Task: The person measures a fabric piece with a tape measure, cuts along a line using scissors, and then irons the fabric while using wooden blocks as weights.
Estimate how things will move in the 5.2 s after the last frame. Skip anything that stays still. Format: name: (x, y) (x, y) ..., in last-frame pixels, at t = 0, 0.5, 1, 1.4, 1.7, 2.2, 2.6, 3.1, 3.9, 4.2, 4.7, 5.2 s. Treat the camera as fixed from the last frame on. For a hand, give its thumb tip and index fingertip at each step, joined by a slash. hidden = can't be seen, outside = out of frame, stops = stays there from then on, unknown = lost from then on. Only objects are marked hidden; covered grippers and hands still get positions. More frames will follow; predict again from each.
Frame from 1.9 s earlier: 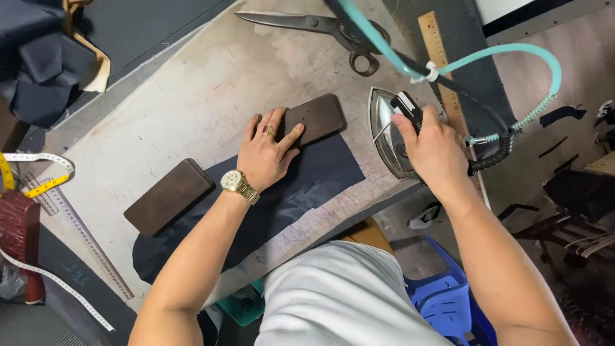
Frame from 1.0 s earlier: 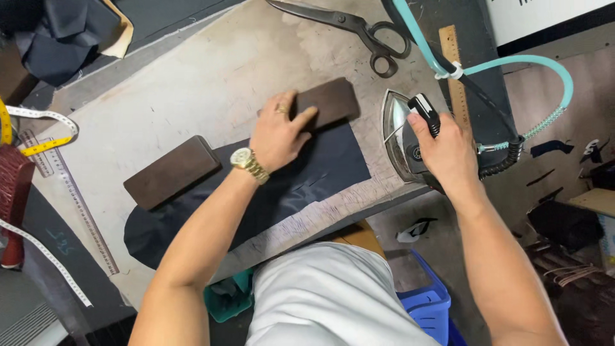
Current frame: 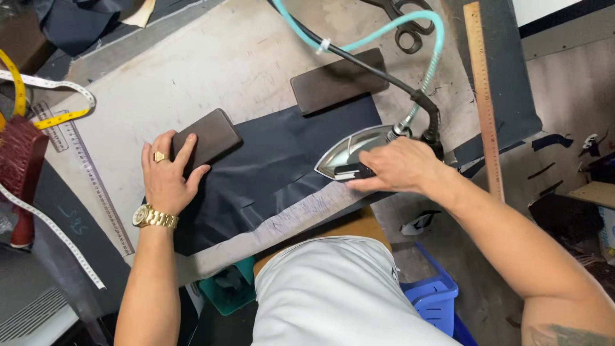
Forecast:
steam iron: (363, 157) (422, 198) (415, 181) (331, 158) (329, 189) (313, 140) (261, 119) (318, 91) (440, 103) (395, 138) (298, 138) (312, 194)
dark brown weight block: (339, 81) (339, 81) (339, 81) (339, 81) (335, 80) (196, 66) (185, 175) (261, 141) (347, 83) (341, 87) stops
dark brown weight block: (200, 144) (362, 133) (255, 128) (195, 136) (167, 143) (167, 143) (167, 143) (167, 143) (167, 143) (183, 138) (250, 109) (257, 110)
left hand: (208, 165)/(194, 136) (355, 159)/(361, 134) (265, 153)/(257, 131) (202, 157)/(192, 134) (308, 115)/(306, 88) (213, 108)/(182, 71) (202, 198)/(171, 179) (262, 165)/(250, 141) (327, 112)/(336, 80) (197, 156)/(187, 127) (256, 134)/(255, 109) (254, 137)/(254, 109)
right hand: (347, 189)/(378, 170) (408, 224)/(430, 210) (413, 203)/(425, 189) (324, 184)/(344, 165) (322, 208)/(343, 190) (298, 161)/(326, 145) (237, 137)/(271, 120) (297, 99)/(332, 91) (432, 79)/(452, 102) (395, 132)/(412, 138) (282, 165)/(311, 145) (287, 223)/(318, 208)

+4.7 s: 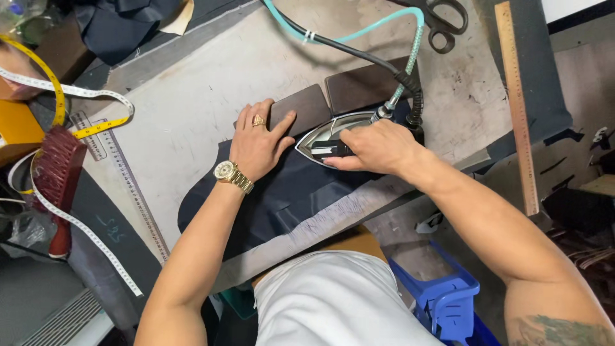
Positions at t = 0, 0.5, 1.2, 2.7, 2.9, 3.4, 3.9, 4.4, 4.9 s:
steam iron: (344, 140) (357, 195) (399, 263) (320, 264) (289, 199) (248, 235) (283, 265) (240, 193) (192, 256)
dark brown weight block: (288, 113) (296, 114) (371, 211) (248, 133) (247, 132) (246, 146) (239, 145) (231, 137) (238, 140)
clear plastic ruler: (133, 192) (133, 192) (133, 192) (133, 192) (133, 192) (133, 192) (95, 164) (88, 187) (88, 187)
left hand: (295, 138)/(294, 113) (292, 141)/(294, 113) (358, 222)/(374, 208) (238, 145)/(252, 135) (235, 145)/(248, 136) (235, 146)/(247, 136) (140, 188)/(134, 171) (216, 155)/(227, 143) (233, 153)/(227, 142)
right hand: (330, 167)/(357, 147) (336, 226)/(362, 210) (377, 290)/(405, 278) (308, 269)/(331, 253) (277, 216)/(310, 207) (217, 272)/(253, 251) (264, 269)/(297, 257) (216, 195)/(254, 188) (155, 287)/(190, 273)

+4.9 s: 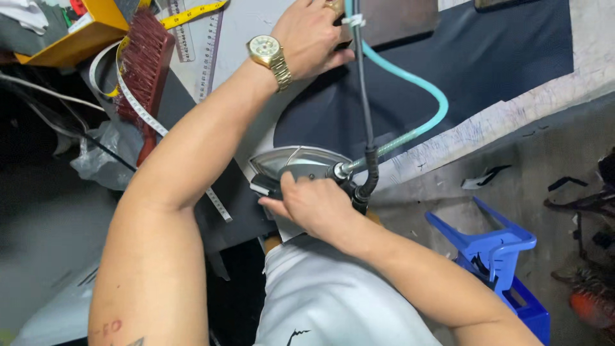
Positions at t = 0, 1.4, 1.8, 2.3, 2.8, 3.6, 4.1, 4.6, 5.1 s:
steam iron: (300, 173) (388, 172) (485, 221) (603, 122) outside outside outside outside outside
dark brown weight block: (500, 3) (500, 3) (500, 3) (500, 3) outside outside outside stops
dark brown weight block: (384, 21) (356, 76) (364, 204) (342, 1) outside outside stops
red hand brush: (146, 77) (146, 77) (146, 77) (146, 77) (146, 77) (146, 77) (144, 80) (170, 79) (127, 46)
left hand: (349, 54)/(344, 38) (339, 103)/(349, 78) (348, 216)/(362, 201) (336, 47)/(337, 12) outside outside (143, 129)/(120, 130) (151, 149)/(125, 132) (172, 90)/(176, 99)
right hand: (262, 204)/(298, 192) (363, 215)/(392, 192) (474, 240)/(503, 240) outside outside outside unknown

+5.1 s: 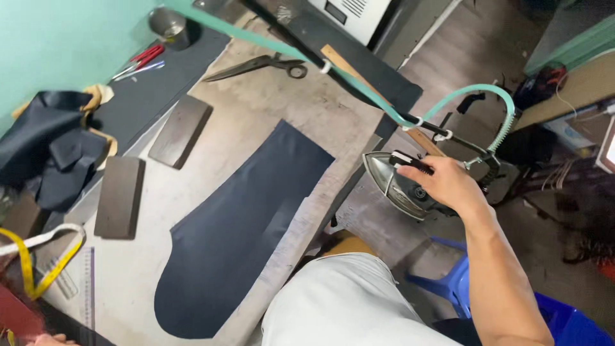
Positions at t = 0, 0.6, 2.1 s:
steam iron: (408, 183) (454, 157) (313, 86)
red hand brush: (14, 312) (334, 146) hidden
left hand: (53, 326)/(61, 330) (317, 138)/(312, 157) unknown
right hand: (400, 169)/(422, 174) (447, 159)/(464, 167) (401, 128)/(414, 122)

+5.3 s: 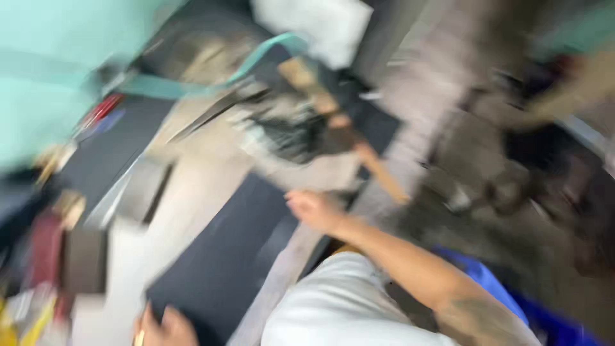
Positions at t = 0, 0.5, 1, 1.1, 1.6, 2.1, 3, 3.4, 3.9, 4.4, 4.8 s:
steam iron: (283, 130) (283, 130) (283, 130) (283, 130) (283, 130) (283, 130) (283, 130) (283, 130) (283, 130) (278, 132) (216, 239)
dark brown weight block: (144, 189) (144, 189) (144, 189) (144, 189) (144, 189) (144, 189) (144, 189) (144, 189) (152, 208) (165, 275) (162, 282)
navy sleeve-shaped fabric piece: (226, 259) (212, 275) (189, 303) (171, 286) (183, 310) (216, 280) (230, 274) (231, 249) stops
left hand: (164, 312)/(150, 302) (156, 344)/(140, 342) (212, 260)/(191, 252) (151, 320)/(133, 307) outside outside (163, 336)/(141, 329) (147, 278)/(125, 272) (165, 227)/(144, 214) (183, 286)/(163, 282) (101, 269)/(75, 264)
right hand: (292, 205)/(287, 199) (263, 194)/(263, 181) (220, 246)/(220, 199) (234, 216)/(242, 171) (219, 241)/(229, 209) (255, 234)/(251, 200) (270, 226)/(270, 210) (262, 211)/(258, 197) (296, 144)/(290, 132) (247, 136)/(258, 114) (173, 253)/(200, 233)

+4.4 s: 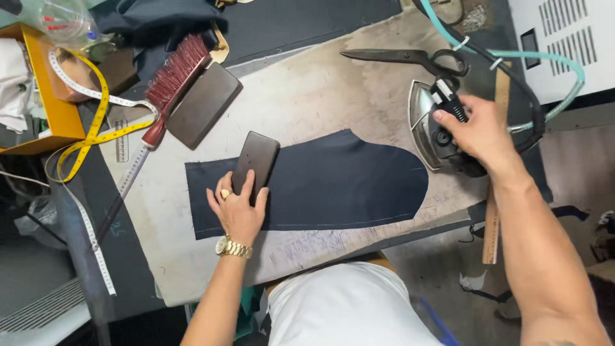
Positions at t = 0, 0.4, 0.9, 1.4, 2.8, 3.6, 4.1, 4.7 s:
steam iron: (450, 127) (329, 177) (345, 154) (381, 141) (407, 115) (390, 114) (380, 99) (329, 138)
dark brown weight block: (205, 106) (209, 96) (214, 111) (306, 154) (291, 204) (299, 193) stops
left hand: (266, 190)/(253, 174) (211, 123)/(197, 103) (225, 137)/(206, 112) (320, 176)/(305, 160) (349, 164)/(350, 157) (297, 208)/(297, 202) stops
right hand: (436, 113)/(453, 98) (305, 165)/(327, 164) (327, 136)/(351, 146) (368, 128)/(391, 132) (399, 105)/(411, 99) (386, 135)/(398, 113) (368, 104)/(395, 83) (308, 161)/(334, 137)

